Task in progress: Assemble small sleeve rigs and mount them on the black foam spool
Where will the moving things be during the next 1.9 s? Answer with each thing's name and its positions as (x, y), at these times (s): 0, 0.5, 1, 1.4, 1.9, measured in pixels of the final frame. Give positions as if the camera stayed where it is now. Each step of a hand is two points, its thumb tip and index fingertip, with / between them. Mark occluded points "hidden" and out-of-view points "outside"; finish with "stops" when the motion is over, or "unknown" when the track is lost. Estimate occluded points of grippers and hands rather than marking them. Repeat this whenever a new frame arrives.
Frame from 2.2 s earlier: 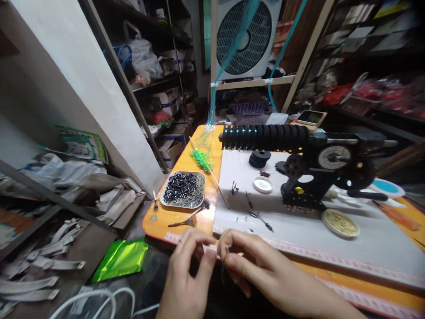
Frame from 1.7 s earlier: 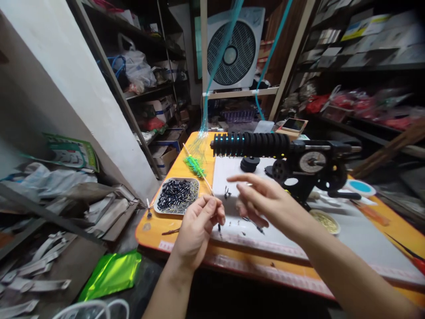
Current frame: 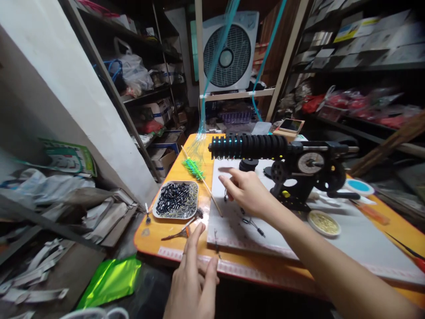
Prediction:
fishing line rig with small black sleeves: (218, 251) (239, 217) (243, 279) (244, 306) (243, 303)
left hand: (213, 254)/(201, 226) (240, 219)/(250, 229) (238, 280)/outside (242, 303)/outside unknown
right hand: (220, 179)/(216, 180) (235, 178)/(240, 201) (233, 186)/(248, 206) (235, 187)/(250, 205) (234, 189)/(240, 206)

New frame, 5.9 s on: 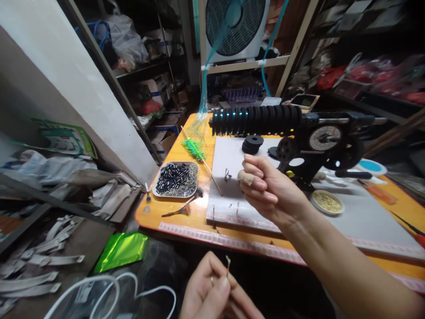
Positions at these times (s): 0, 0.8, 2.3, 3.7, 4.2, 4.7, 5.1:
fishing line rig with small black sleeves: (228, 268) (230, 258) (247, 279) (220, 282) (221, 263) (218, 237) (249, 226)
right hand: (242, 154)/(263, 176) (243, 151)/(263, 174) (237, 155)/(256, 177) (222, 279)/(223, 284) (233, 205)/(220, 184) (240, 166)/(241, 187) (256, 169)/(273, 202)

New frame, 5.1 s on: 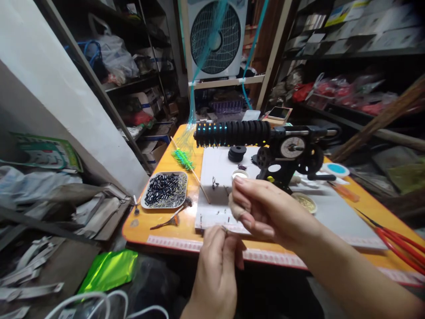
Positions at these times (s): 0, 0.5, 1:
fishing line rig with small black sleeves: (230, 230) (228, 274) (227, 248)
left hand: (232, 231)/(244, 254) (226, 280)/(249, 316) (228, 272)/(245, 251)
right hand: (231, 178)/(247, 207) (227, 185)/(243, 205) (225, 190)/(217, 205)

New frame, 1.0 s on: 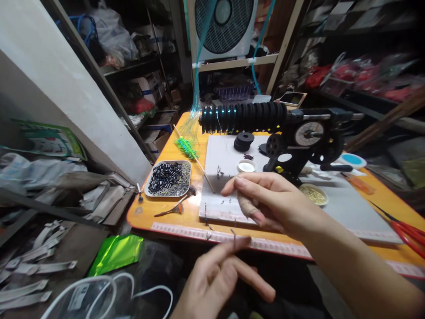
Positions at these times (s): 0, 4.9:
fishing line rig with small black sleeves: (234, 239) (226, 295)
right hand: (234, 179)/(224, 195) (229, 259)/(225, 274)

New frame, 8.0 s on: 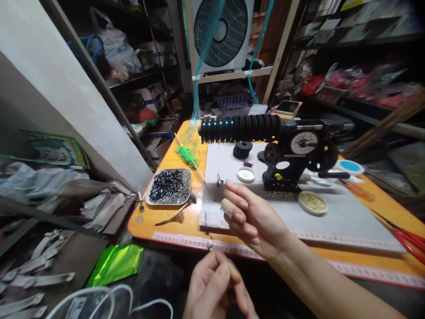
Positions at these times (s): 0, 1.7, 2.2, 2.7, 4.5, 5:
fishing line rig with small black sleeves: (224, 257) (226, 293) (223, 271) (220, 251) (230, 271) (234, 274)
right hand: (226, 181)/(245, 206) (230, 250)/(231, 261) (230, 194)/(219, 177) (227, 171)/(231, 189) (232, 279)/(224, 276) (229, 277)/(231, 287)

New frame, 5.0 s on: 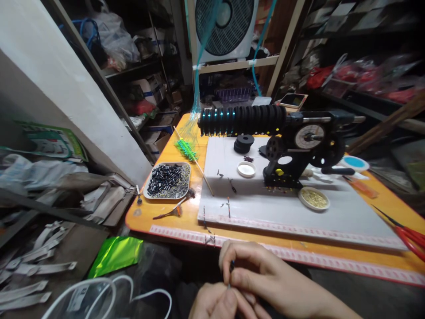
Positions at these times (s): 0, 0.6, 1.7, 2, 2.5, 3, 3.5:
fishing line rig with small black sleeves: (231, 269) (238, 270) (227, 226) (227, 241) (228, 250) (231, 261) (232, 264)
right hand: (226, 273)/(227, 282) (237, 277)/(231, 282) (230, 155)/(249, 181) (233, 157)/(251, 179) stops

